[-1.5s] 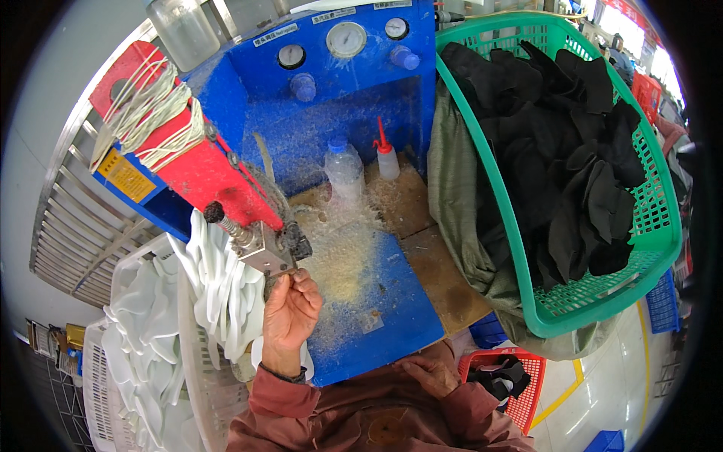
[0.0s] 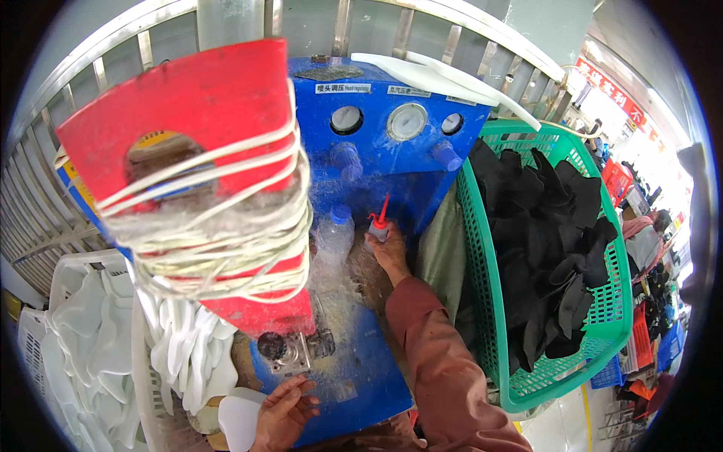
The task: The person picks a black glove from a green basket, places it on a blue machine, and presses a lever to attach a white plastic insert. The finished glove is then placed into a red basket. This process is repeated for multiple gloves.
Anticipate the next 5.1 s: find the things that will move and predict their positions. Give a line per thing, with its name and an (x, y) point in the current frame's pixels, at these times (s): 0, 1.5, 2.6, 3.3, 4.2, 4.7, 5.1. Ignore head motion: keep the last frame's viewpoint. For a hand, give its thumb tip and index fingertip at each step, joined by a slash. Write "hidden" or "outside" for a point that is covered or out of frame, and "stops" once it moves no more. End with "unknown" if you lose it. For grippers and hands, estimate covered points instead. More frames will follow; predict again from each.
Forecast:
small oil squeeze bottle with red spout: (378, 228) (371, 406) (371, 401) (385, 343) (391, 220) stops
small metal nozzle cap: hidden (325, 363) (330, 362) (302, 351) hidden hidden hidden
left hand: (294, 390)/(300, 377) (320, 376)/(328, 363) (322, 373)/(329, 364) (287, 355)/(301, 349) (270, 369)/(288, 360) (272, 361)/(284, 346) (272, 352)/(288, 345)
right hand: (368, 232)/(382, 219) (385, 410)/(376, 379) (389, 405)/(377, 375) (382, 351)/(397, 318) (381, 222)/(396, 205) (384, 229)/(404, 219) (383, 257)/(386, 246)

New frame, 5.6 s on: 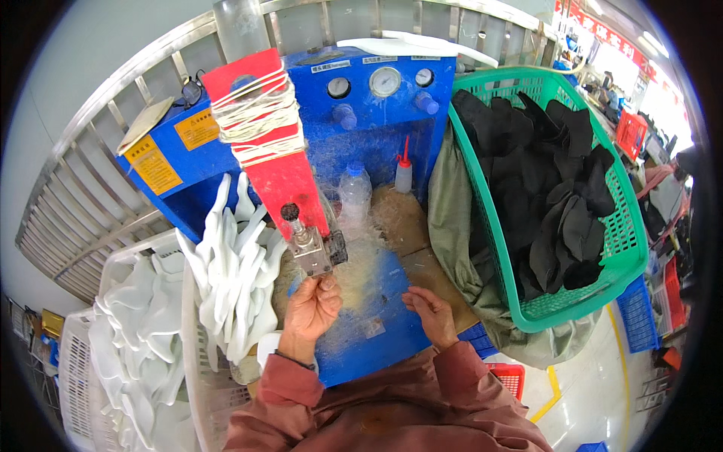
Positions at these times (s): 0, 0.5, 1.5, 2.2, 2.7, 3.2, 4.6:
left hand: (306, 277)/(323, 273) (301, 272)/(319, 267) (303, 272)/(316, 267) (304, 272)/(311, 269) (307, 273)/(314, 270) (306, 273)/(313, 269) (301, 270)/(310, 265)
right hand: (414, 299)/(409, 289) (428, 316)/(422, 307) (437, 324)/(430, 317) (438, 320)/(432, 313) stops

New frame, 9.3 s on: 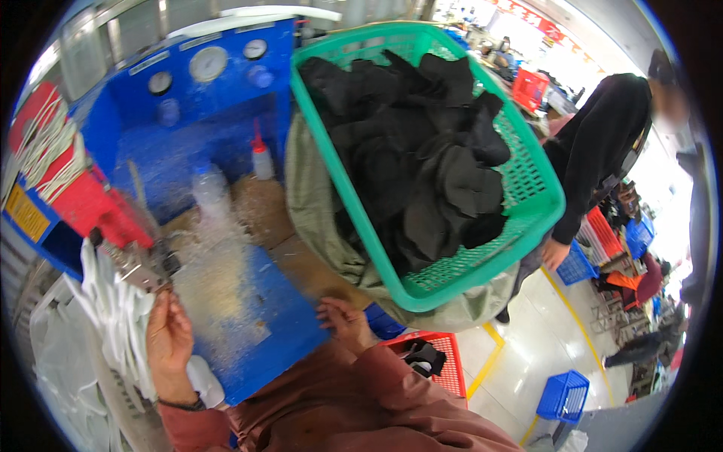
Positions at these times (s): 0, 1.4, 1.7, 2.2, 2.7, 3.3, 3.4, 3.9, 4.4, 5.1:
left hand: (158, 298)/(164, 290) (188, 293)/(190, 291) (178, 289)/(180, 286) (175, 283)/(180, 281) (170, 287)/(179, 273) (180, 278)/(195, 274) (178, 277)/(193, 276) (179, 270)/(191, 266) (176, 272)/(184, 262) (180, 272)/(193, 265)
right hand: (329, 309)/(322, 300) (351, 304)/(342, 295) (334, 315)/(321, 304) (332, 302)/(325, 294) (332, 300)/(326, 293) (336, 299)/(331, 294) (336, 299)/(330, 294) (339, 297)/(332, 289) stops

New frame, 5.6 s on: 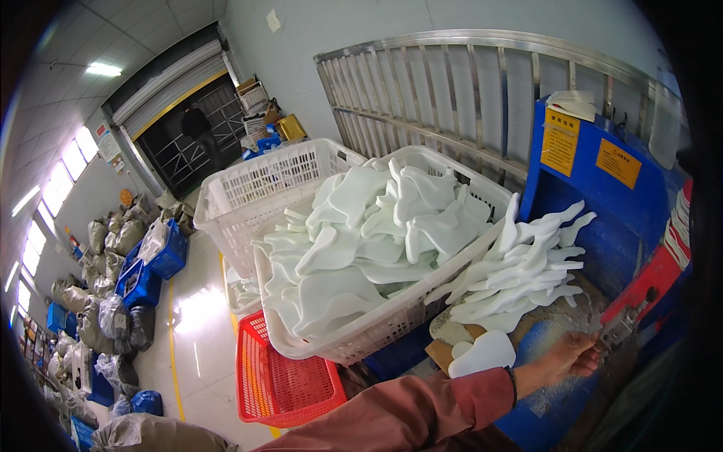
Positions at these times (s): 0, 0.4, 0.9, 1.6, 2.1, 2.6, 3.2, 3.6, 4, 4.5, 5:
left hand: (597, 331)/(595, 350) (594, 342)/(598, 346) (586, 347)/(590, 344) (584, 334)/(584, 336) (583, 342)/(584, 340) (583, 340)/(584, 341) (589, 340)/(590, 344) (577, 323)/(581, 330) (575, 322)/(583, 324) (576, 324)/(581, 332) (576, 331)/(582, 334)

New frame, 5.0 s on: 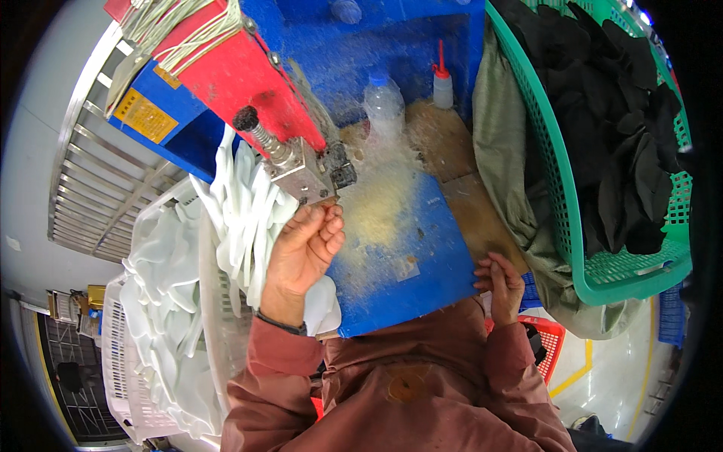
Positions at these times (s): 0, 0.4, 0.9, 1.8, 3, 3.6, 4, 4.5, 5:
small metal nozzle cap: (324, 203) (332, 203) (341, 196) (347, 199) (356, 196) (357, 197) stops
left hand: (312, 212)/(324, 204) (331, 209)/(329, 210) (340, 203)/(339, 199) (341, 216)/(342, 200) (356, 200)/(350, 199) (356, 201)/(351, 201) (358, 200)/(356, 195) (347, 202)/(359, 192) (350, 204)/(358, 198)

